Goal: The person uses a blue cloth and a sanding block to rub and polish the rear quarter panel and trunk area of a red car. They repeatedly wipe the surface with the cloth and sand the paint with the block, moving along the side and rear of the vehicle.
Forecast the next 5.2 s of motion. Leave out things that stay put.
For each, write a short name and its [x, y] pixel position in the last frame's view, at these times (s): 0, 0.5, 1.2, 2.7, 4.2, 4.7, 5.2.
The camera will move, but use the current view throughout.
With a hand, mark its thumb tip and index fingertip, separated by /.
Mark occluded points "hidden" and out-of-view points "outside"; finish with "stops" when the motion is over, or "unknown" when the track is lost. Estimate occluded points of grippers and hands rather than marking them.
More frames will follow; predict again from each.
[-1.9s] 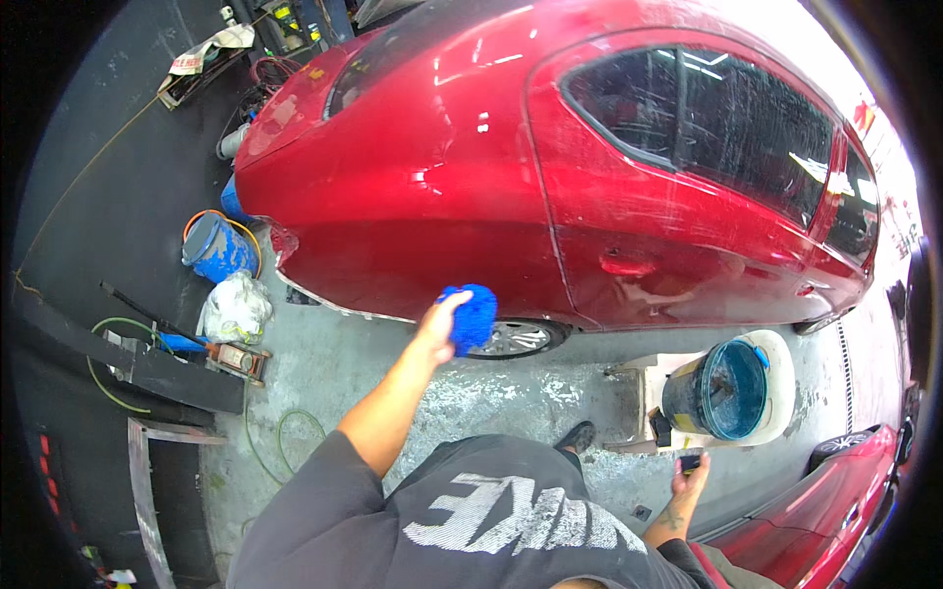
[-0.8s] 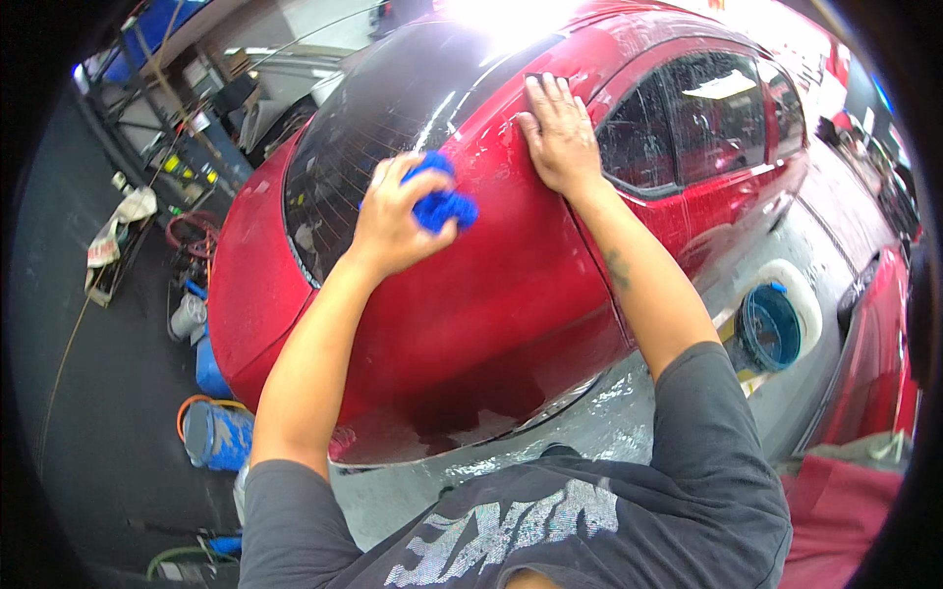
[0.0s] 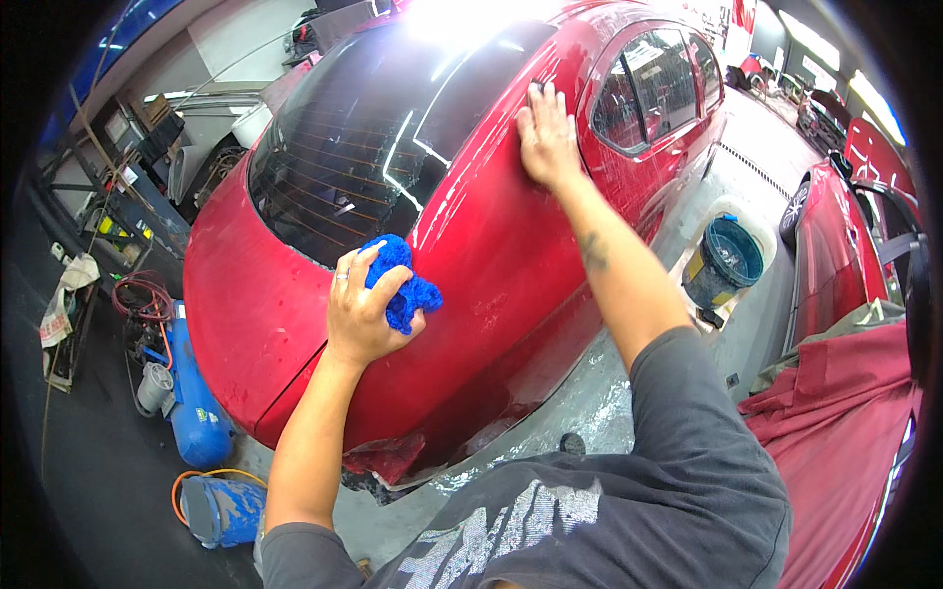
blue cloth: [401, 284] [395, 283] [382, 294] [386, 293] [392, 286] stops
dark sanding block: [541, 91] [534, 86] [441, 201] hidden [536, 92] [541, 86] [546, 81]
left hand: [412, 306]/[407, 272] [407, 309]/[402, 273] [393, 318]/[389, 280] [395, 315]/[390, 277] [400, 309]/[398, 272] stops
right hand: [520, 113]/[531, 87] [516, 109]/[528, 81] [436, 249]/[435, 202] [466, 216]/[469, 171] [518, 117]/[534, 88] stops

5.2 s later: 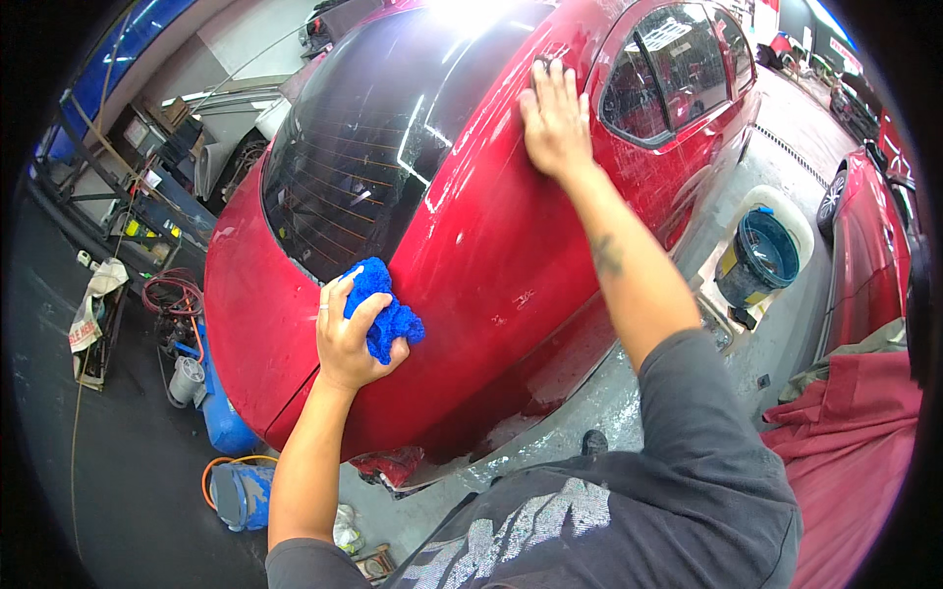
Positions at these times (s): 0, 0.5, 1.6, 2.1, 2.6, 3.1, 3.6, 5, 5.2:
blue cloth: [382, 309] [381, 310] [332, 288] [317, 289] [276, 375] [276, 370] [257, 398] [270, 402] [262, 404]
dark sanding block: [545, 68] [530, 88] [385, 351] [359, 344] [367, 363] [494, 277] [470, 332] [431, 397] [374, 420]
left hand: [398, 333]/[387, 297] [395, 330]/[387, 297] [325, 287]/[312, 268] [303, 289]/[292, 276] [282, 375]/[263, 367] [280, 368]/[260, 363] [255, 400]/[239, 395] stops
right hand: [519, 109]/[535, 75] [515, 118]/[526, 81] [403, 406]/[377, 372] [397, 379]/[358, 358] [413, 389]/[367, 383] [541, 304]/[490, 302] [515, 357]/[464, 356] [473, 414]/[429, 416] [416, 440]/[377, 438]

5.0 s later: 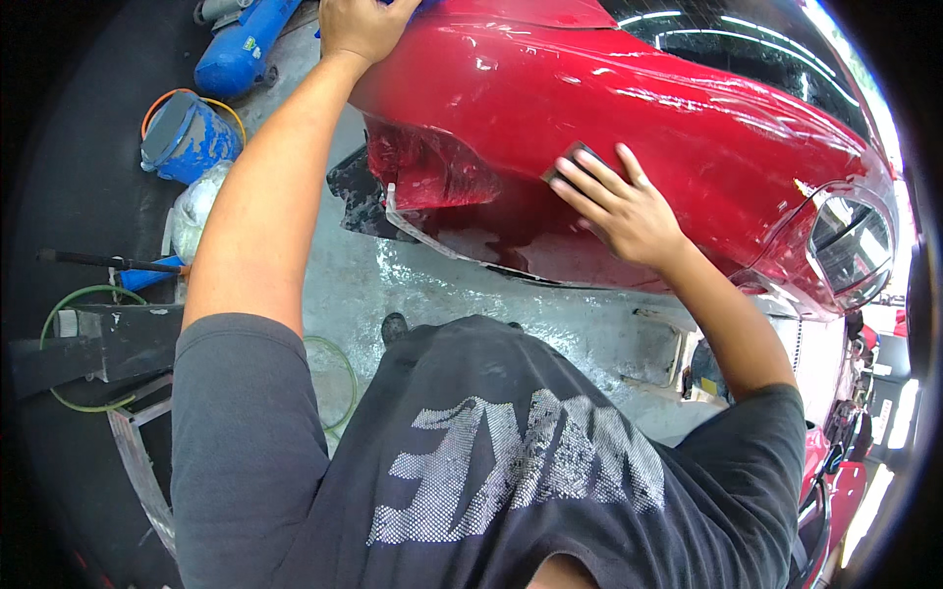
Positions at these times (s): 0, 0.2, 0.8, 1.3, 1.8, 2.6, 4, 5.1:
blue cloth: [417, 4] outside outside outside outside outside outside outside
dark sanding block: [572, 168] [493, 126] [430, 89] [422, 63] [394, 59] [467, 70] [429, 89] [462, 119]
right hand: [582, 220]/[552, 179] [505, 184]/[473, 142] [442, 145]/[417, 101] [442, 113]/[412, 73] [418, 109]/[389, 71] [492, 123]/[448, 79] [440, 150]/[405, 105] [455, 179]/[432, 126]

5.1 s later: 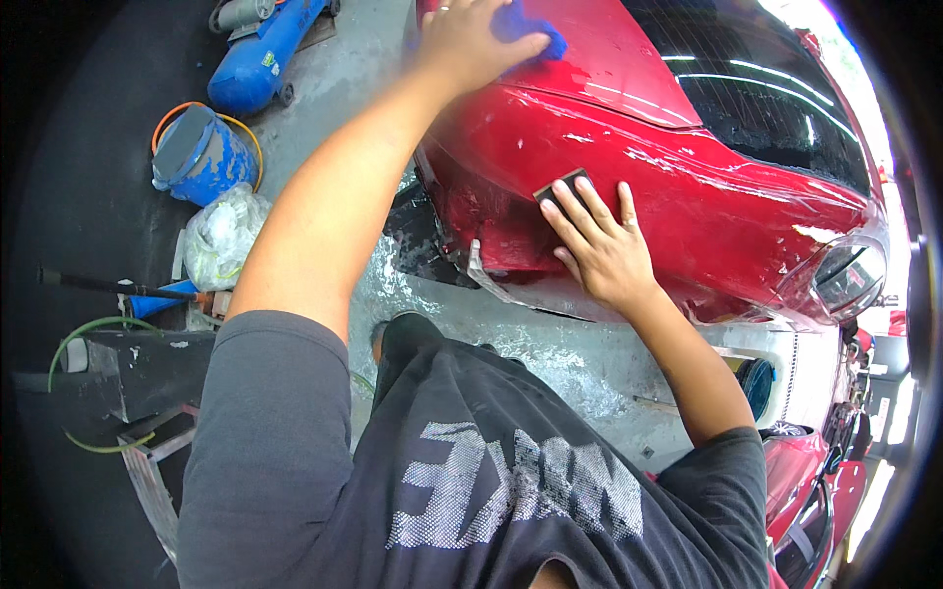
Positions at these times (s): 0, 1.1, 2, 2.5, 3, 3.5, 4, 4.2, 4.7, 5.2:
blue cloth: [528, 32] [537, 54] [607, 125] [627, 128] [628, 132] [636, 110] [695, 129] [694, 136] [692, 129] [692, 128]
dark sanding block: [566, 193] [531, 176] [585, 259] [513, 130] [484, 126] [509, 148] [655, 181] [710, 200] [602, 170] [636, 173]
left hand: [538, 40]/[508, 4] [536, 60]/[536, 26] [588, 141]/[626, 125] [615, 145]/[648, 126] [612, 147]/[635, 126] [626, 126]/[645, 107] [686, 144]/[709, 132] [688, 147]/[710, 139] [682, 144]/[702, 134] [681, 140]/[699, 129]
right hand: [554, 248]/[540, 198] [505, 220]/[511, 173] [552, 270]/[566, 282] [464, 118]/[515, 123] [441, 113]/[489, 113] [469, 131]/[520, 146] [628, 161]/[666, 186] [694, 181]/[721, 203] [562, 158]/[621, 168] [596, 157]/[651, 168]

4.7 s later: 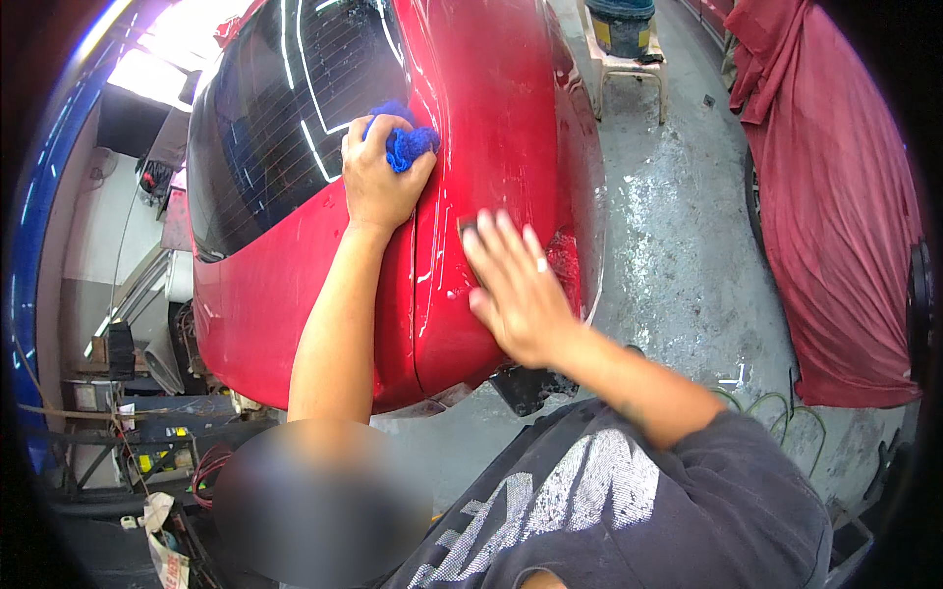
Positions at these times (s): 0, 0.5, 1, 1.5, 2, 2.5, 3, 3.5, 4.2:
blue cloth: [404, 140] [403, 141] [395, 152] [403, 140] [437, 136] [438, 24] [413, 16] [385, 21] [375, 25]
dark sanding block: [476, 234] [471, 196] [483, 156] [467, 116] [519, 237] [490, 63] hidden hidden [477, 112]
left hand: [424, 148]/[406, 129] [420, 150]/[403, 134] [415, 158]/[399, 142] [424, 148]/[406, 127] [456, 142]/[436, 131] [459, 28]/[441, 19] [432, 11]/[417, 8] [367, 6]/[379, 3] [346, 18]/[367, 11]
right hand: [470, 275]/[470, 214] [463, 241]/[462, 181] [482, 199]/[477, 144] [464, 153]/[464, 107] [517, 284]/[510, 228] [498, 98]/[491, 64] [480, 69]/[477, 36] [449, 61]/[451, 27] [469, 153]/[461, 96]

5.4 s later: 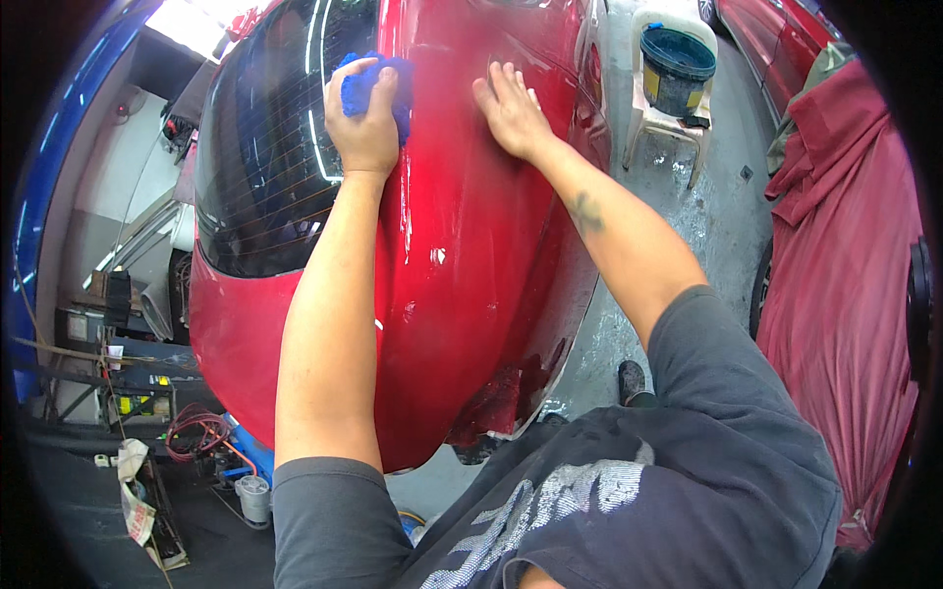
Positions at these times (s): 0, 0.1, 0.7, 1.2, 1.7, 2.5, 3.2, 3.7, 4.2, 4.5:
blue cloth: [376, 91] [367, 104] [376, 95] [383, 94] [373, 109] [394, 103] [401, 2] stops
dark sanding block: [485, 146] [489, 139] [506, 268] [516, 237] [547, 117] [557, 102] [621, 148] [541, 135] [544, 127] [548, 124]
left hand: [391, 73]/[376, 65] [384, 80]/[370, 72] [388, 77]/[373, 70] [400, 77]/[377, 67] [391, 98]/[371, 82] [418, 110]/[396, 67] [416, 13]/outside [416, 9]/outside stops
right hand: [471, 103]/[500, 74] [464, 186]/[493, 135] [475, 317]/[508, 248] [487, 268]/[521, 210] [521, 141]/[550, 113] [541, 121]/[556, 102] [615, 158]/[620, 150] [531, 157]/[550, 126] [540, 143]/[553, 118] [547, 142]/[555, 111]

